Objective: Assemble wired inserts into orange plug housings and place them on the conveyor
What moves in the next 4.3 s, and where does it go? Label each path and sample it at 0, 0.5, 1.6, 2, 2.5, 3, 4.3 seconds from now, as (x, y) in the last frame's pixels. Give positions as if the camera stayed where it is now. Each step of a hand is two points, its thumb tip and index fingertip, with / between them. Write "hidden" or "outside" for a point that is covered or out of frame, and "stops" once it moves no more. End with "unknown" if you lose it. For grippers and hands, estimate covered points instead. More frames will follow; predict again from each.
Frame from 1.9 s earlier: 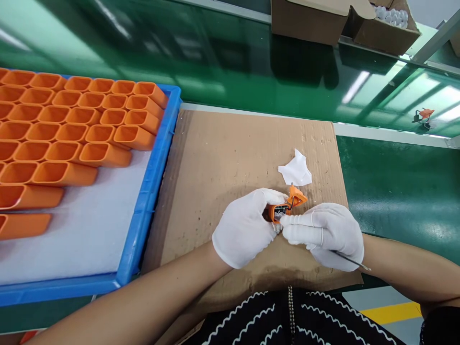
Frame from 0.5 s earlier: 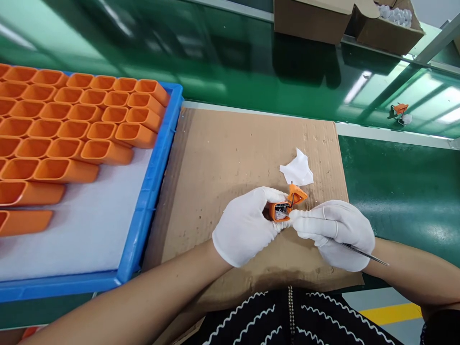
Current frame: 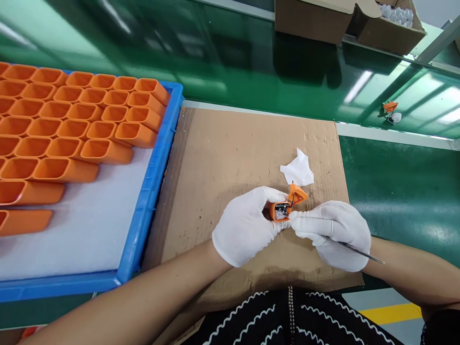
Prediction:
orange plug housing with wired insert: (281, 211) (279, 211) (281, 210) (275, 195) (264, 189) (284, 201) (316, 99)
metal tweezers: (352, 248) (343, 254) (349, 255) (357, 207) (338, 194) (311, 222) hidden
left hand: (293, 216)/(284, 203) (282, 216)/(284, 205) (288, 216)/(284, 203) (291, 197)/(281, 178) (257, 156)/(282, 183) (294, 214)/(288, 179) (293, 202)/(292, 221)
right hand: (308, 224)/(284, 219) (306, 226)/(281, 230) (308, 231)/(288, 232) (325, 200)/(320, 192) (316, 186)/(309, 185) (292, 219)/(285, 199) (330, 87)/(337, 81)

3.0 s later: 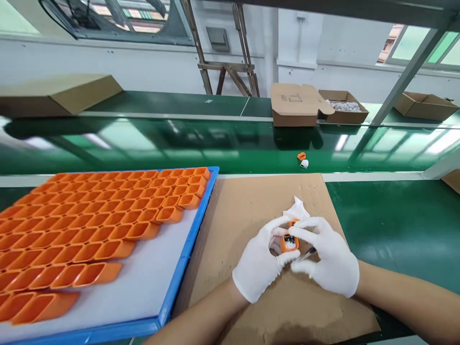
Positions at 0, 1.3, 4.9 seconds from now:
orange plug housing with wired insert: (290, 242) (54, 185) (54, 185)
left hand: (297, 251)/(289, 221) (293, 238)/(298, 259) outside/(235, 293)
right hand: (295, 253)/(286, 236) (311, 152)/(315, 147) unknown

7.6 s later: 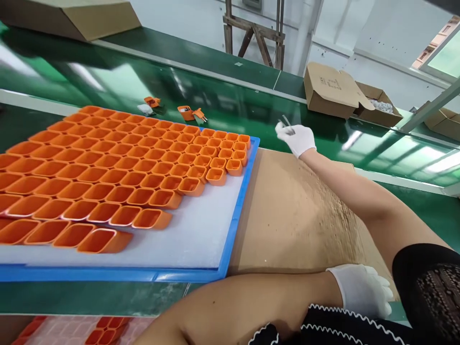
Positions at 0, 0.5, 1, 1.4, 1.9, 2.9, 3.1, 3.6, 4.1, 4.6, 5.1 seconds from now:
metal tweezers: (289, 125) (280, 173) (308, 171) (331, 169) (319, 180) (326, 189) (322, 195) (323, 194) (324, 184) (331, 169) (320, 169)
white wiping cloth: hidden (264, 182) (267, 198) (269, 213) stops
right hand: (269, 145)/(269, 148) (266, 187)/(268, 183) unknown

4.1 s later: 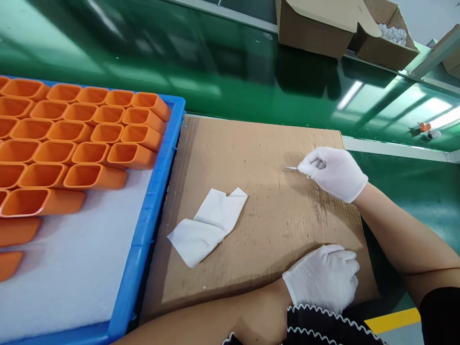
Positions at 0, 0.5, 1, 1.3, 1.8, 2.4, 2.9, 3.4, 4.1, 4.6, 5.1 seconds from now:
metal tweezers: (300, 168) (307, 147) (292, 147) (298, 159) (310, 159) (305, 158) (309, 160) (310, 164) (313, 180) (335, 141) (336, 112)
orange plug housing: outside outside outside outside outside outside outside outside outside (134, 246) (295, 197)
wired insert with orange pronged cap: (427, 129) (427, 129) (427, 129) (427, 129) (427, 129) (427, 129) (427, 129) (427, 129) (427, 129) (427, 129) (329, 109)
left hand: (355, 286)/(342, 287) (354, 285)/(343, 287) (354, 281)/(344, 286) (353, 287)/(343, 287) (354, 283)/(343, 286) (354, 284)/(343, 287) (353, 287)/(343, 288) (354, 283)/(343, 286) (348, 285)/(339, 279) (20, 270)/outside (334, 208)/(308, 195)
right hand: (299, 167)/(303, 173) (310, 150)/(294, 138) (300, 163)/(292, 139) (298, 166)/(297, 149) (295, 159)/(296, 163) (287, 169)/(291, 166) (284, 175)/(295, 169) (289, 179)/(294, 172) (296, 177)/(288, 166) (337, 122)/(312, 136) (321, 107)/(326, 113)

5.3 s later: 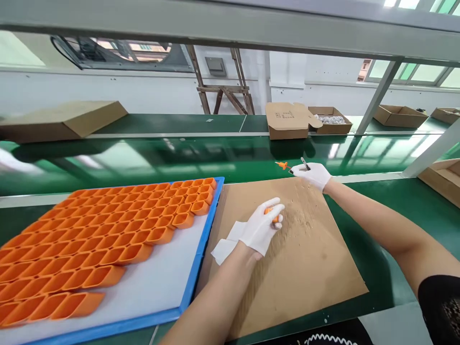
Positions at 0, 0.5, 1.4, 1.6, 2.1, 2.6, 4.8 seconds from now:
metal tweezers: (305, 165) (306, 203) (305, 223) (305, 222) (304, 224) (312, 198) (310, 228)
orange plug housing: (272, 215) (271, 219) (277, 223) (277, 223) (273, 221) hidden (280, 209)
wired insert with orange pronged cap: (286, 167) (277, 203) (291, 212) (290, 212) (291, 215) (296, 194) (291, 208)
left hand: (286, 204)/(279, 200) (276, 198)/(277, 213) (287, 203)/(280, 227) (282, 204)/(280, 227) (292, 211)/(279, 231) unknown
right hand: (294, 172)/(297, 178) (283, 217)/(283, 201) (285, 218)/(281, 222) (284, 218)/(280, 217) (285, 220)/(279, 221) (293, 199)/(288, 193) (296, 209)/(290, 214)

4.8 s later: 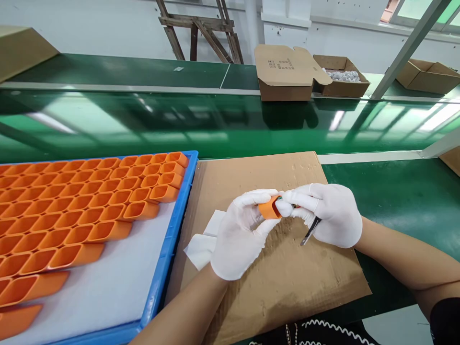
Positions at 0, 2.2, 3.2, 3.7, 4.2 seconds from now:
metal tweezers: (312, 228) (315, 217) (312, 199) (299, 204) (322, 200)
orange plug housing: (270, 208) (275, 207) (280, 217) (280, 221) hidden
wired insert with orange pronged cap: (287, 206) (292, 205) (299, 228) hidden hidden
left hand: (281, 217)/(271, 200) (285, 213)/(275, 198) (284, 223)/(286, 208) (294, 227)/(285, 202) unknown
right hand: (294, 202)/(286, 207) (288, 209)/(281, 181) (280, 225)/(277, 219) (272, 221)/(280, 222) (292, 194)/(283, 214)

